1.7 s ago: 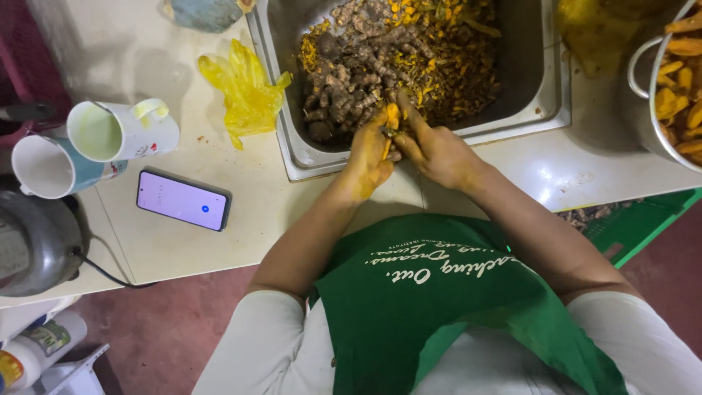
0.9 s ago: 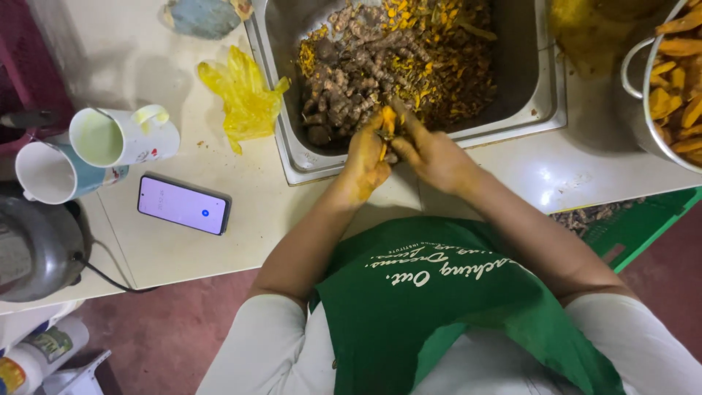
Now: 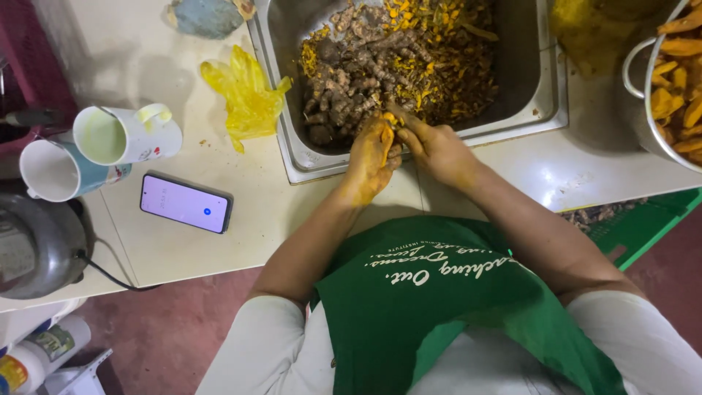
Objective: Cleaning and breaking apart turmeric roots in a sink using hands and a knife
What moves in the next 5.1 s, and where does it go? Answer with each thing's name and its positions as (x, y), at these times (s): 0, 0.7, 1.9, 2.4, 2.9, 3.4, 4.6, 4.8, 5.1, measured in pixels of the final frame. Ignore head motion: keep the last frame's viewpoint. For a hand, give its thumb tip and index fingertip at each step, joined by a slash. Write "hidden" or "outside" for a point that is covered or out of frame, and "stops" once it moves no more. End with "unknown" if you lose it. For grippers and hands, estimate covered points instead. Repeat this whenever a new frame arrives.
kitchen knife: (397, 116) (408, 103) (400, 101) (404, 102) (408, 102) (420, 94) (409, 104) (405, 106) (454, 146)
peeled orange turmeric piece: (386, 134) (388, 126) (388, 113) (385, 103) (390, 114) (392, 120) (387, 122) (394, 128) (406, 135)
left hand: (382, 121)/(391, 123) (382, 97)/(393, 112) (379, 96)/(387, 100) (381, 106)/(383, 99) (380, 100)/(389, 106) (378, 109)/(383, 105) (379, 107)/(387, 104) (389, 110)/(396, 110) (407, 115)/(410, 117)
right hand: (398, 134)/(393, 121) (403, 133)/(408, 101) (395, 131)/(397, 91) (386, 105)/(398, 100) (394, 132)/(406, 99) (401, 116)/(416, 101) (402, 131)/(408, 108) (402, 130)/(403, 97) (442, 74)/(413, 81)

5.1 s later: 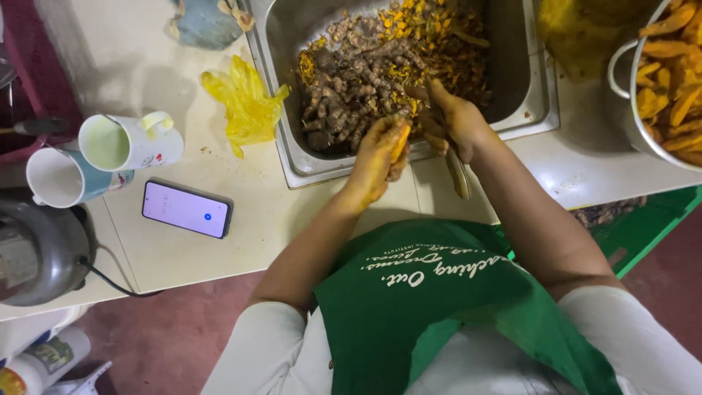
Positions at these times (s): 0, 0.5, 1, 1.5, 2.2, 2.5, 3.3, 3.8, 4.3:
kitchen knife: (448, 149) (402, 117) hidden hidden (407, 121) (402, 122) (402, 118) (405, 117) (443, 167)
peeled orange turmeric piece: (400, 139) (387, 131) (387, 130) (386, 128) (393, 131) (399, 136) (396, 129) (396, 131) (421, 143)
left hand: (400, 120)/(404, 122) (382, 114)/(392, 132) (380, 120)/(385, 125) (377, 117)/(388, 134) (381, 114)/(390, 134) (387, 121)/(391, 144) (384, 116)/(387, 134) (386, 127)/(392, 129) (416, 139)/(422, 145)
right hand: (434, 79)/(407, 87) (394, 148)/(399, 107) (387, 122)/(396, 116) (400, 124)/(414, 123) (406, 126)/(401, 131) (403, 132)/(403, 136) (394, 141)/(398, 121) (397, 144)/(401, 123) (413, 106)/(411, 136)

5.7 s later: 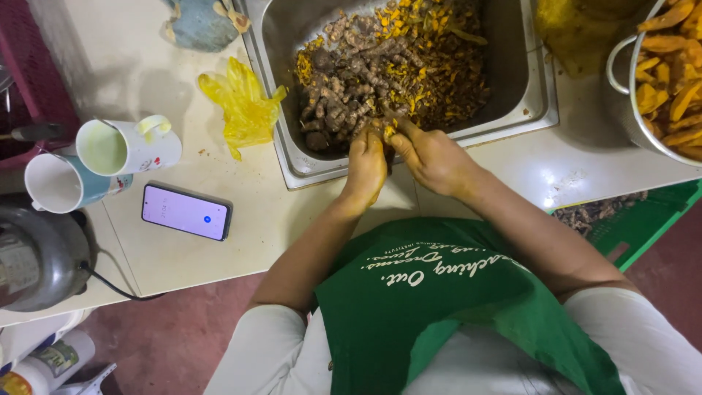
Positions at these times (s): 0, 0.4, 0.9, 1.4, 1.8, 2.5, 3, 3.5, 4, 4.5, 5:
kitchen knife: (397, 124) (461, 198) (447, 176) (445, 187) (437, 193) (401, 106) (452, 157) (395, 119) (454, 162) (409, 114) (477, 172)
peeled orange turmeric piece: (388, 131) (389, 131) (395, 132) (407, 144) (404, 140) (391, 122) (392, 136) (393, 136) (405, 132) (402, 130) (408, 133)
left hand: (380, 128)/(392, 124) (375, 122)/(386, 129) (379, 122)/(396, 138) (396, 129)/(402, 149) (393, 128)/(401, 146) (385, 114)/(401, 108) (382, 111)/(406, 138) (390, 123)/(395, 142) (409, 126)/(419, 119) (396, 144)/(401, 111) (402, 148)/(405, 131)
right hand: (390, 135)/(392, 125) (387, 135)/(387, 124) (420, 102)/(421, 149) (416, 115)/(410, 141) (410, 121)/(406, 146) (393, 138)/(402, 106) (435, 85)/(417, 109) (399, 147)/(391, 121) (437, 98)/(416, 117) (408, 135)/(398, 104) (438, 109)/(428, 102)

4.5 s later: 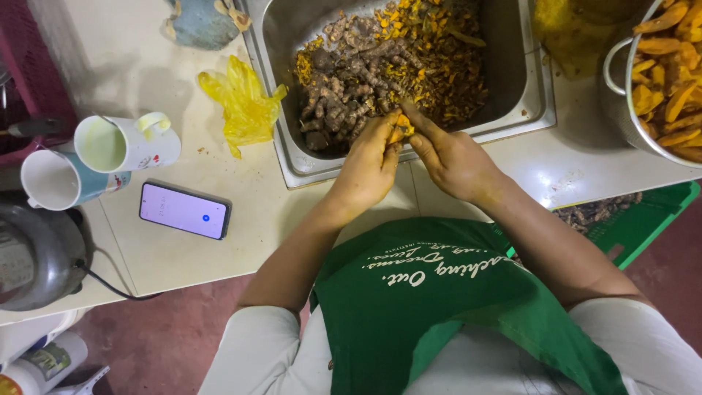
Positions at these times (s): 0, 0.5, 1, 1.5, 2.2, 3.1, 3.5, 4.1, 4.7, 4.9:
kitchen knife: (408, 112) (475, 171) (469, 181) (440, 157) (402, 126) hidden hidden (470, 165) (518, 147) (530, 151)
peeled orange turmeric piece: (400, 128) (406, 131) (407, 130) (405, 141) (402, 144) (397, 143) (397, 144) (403, 132) (485, 84) (474, 107)
left hand: (394, 143)/(400, 109) (400, 146)/(403, 129) (417, 144)/(407, 130) (400, 150)/(403, 137) (408, 158)/(403, 147) (407, 153)/(393, 143) (408, 163)/(393, 158) (411, 141)/(402, 120) (400, 141)/(389, 110) (407, 127)/(410, 101)
right hand: (407, 133)/(397, 103) (436, 108)/(426, 101) (422, 126)/(401, 125) (410, 153)/(410, 124) (410, 154)/(403, 124) (406, 150)/(402, 130) (405, 149)/(412, 147) (431, 113)/(433, 97) (517, 67)/(515, 69) (509, 83)/(507, 83)

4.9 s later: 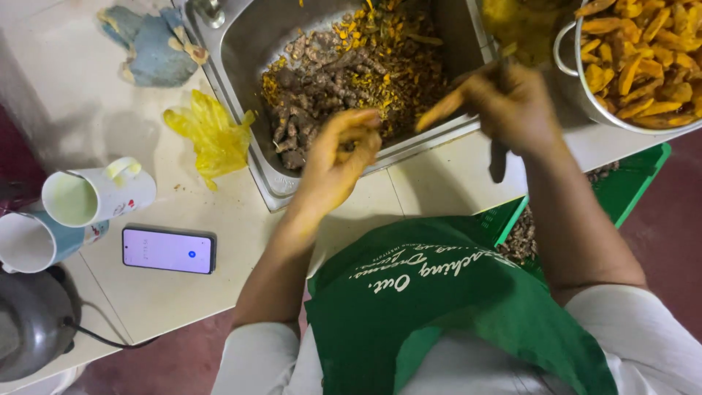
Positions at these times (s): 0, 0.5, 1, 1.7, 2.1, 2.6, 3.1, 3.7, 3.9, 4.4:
kitchen knife: (499, 145) (422, 136) (374, 117) (442, 198) (384, 138) (384, 114) (461, 168) (454, 174) (459, 176) (386, 163)
peeled orange turmeric piece: (440, 110) (383, 158) (372, 154) (375, 155) (370, 150) (377, 157) (387, 148) hidden hidden hidden
left hand: (376, 140)/(376, 114) (381, 127)/(390, 132) (369, 124)/(372, 124) (367, 129)/(374, 131) (357, 119)/(370, 118) (365, 130)/(375, 130) (381, 121)/(390, 124) (565, 69)/(552, 34) (427, 131)/(438, 91) (396, 156)/(367, 124)
right hand: (469, 83)/(467, 83) (382, 128)/(383, 119) (375, 139)/(366, 96) (387, 133)/(370, 110) (377, 166)/(380, 111) (384, 148)/(374, 99) (416, 103)/(412, 106) (419, 119)/(414, 95) (407, 134)/(403, 97) (373, 98)/(377, 99)

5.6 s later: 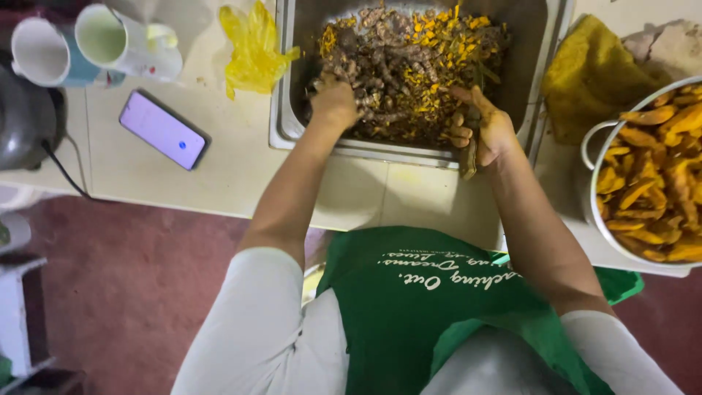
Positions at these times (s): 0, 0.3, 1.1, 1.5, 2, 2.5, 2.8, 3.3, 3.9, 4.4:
kitchen knife: (473, 126) (481, 123) (479, 131) (458, 121) (419, 95) (433, 101) (413, 125) (399, 114) (403, 102) (412, 81)
unpeeled brown turmeric root: hidden hidden (350, 56) (403, 108) (397, 103) (410, 88) (399, 119) (387, 108) (386, 93) (388, 102)
left hand: (353, 107)/(346, 96) (355, 121)/(341, 107) (364, 57)/(352, 44) (387, 80)/(414, 76) (367, 56)/(407, 64) (417, 88)/(414, 88) (397, 90)/(401, 132) (381, 68)/(404, 73) (388, 61)/(399, 74) (370, 61)/(409, 75)
right hand: (473, 87)/(451, 90) (480, 100)/(460, 97) (482, 100)/(466, 98) (453, 114)/(451, 111) (422, 110)/(421, 84) (412, 99)/(430, 87) (406, 115)/(407, 124) (397, 97)/(397, 99) (380, 95)/(400, 76) (412, 93)/(425, 100)

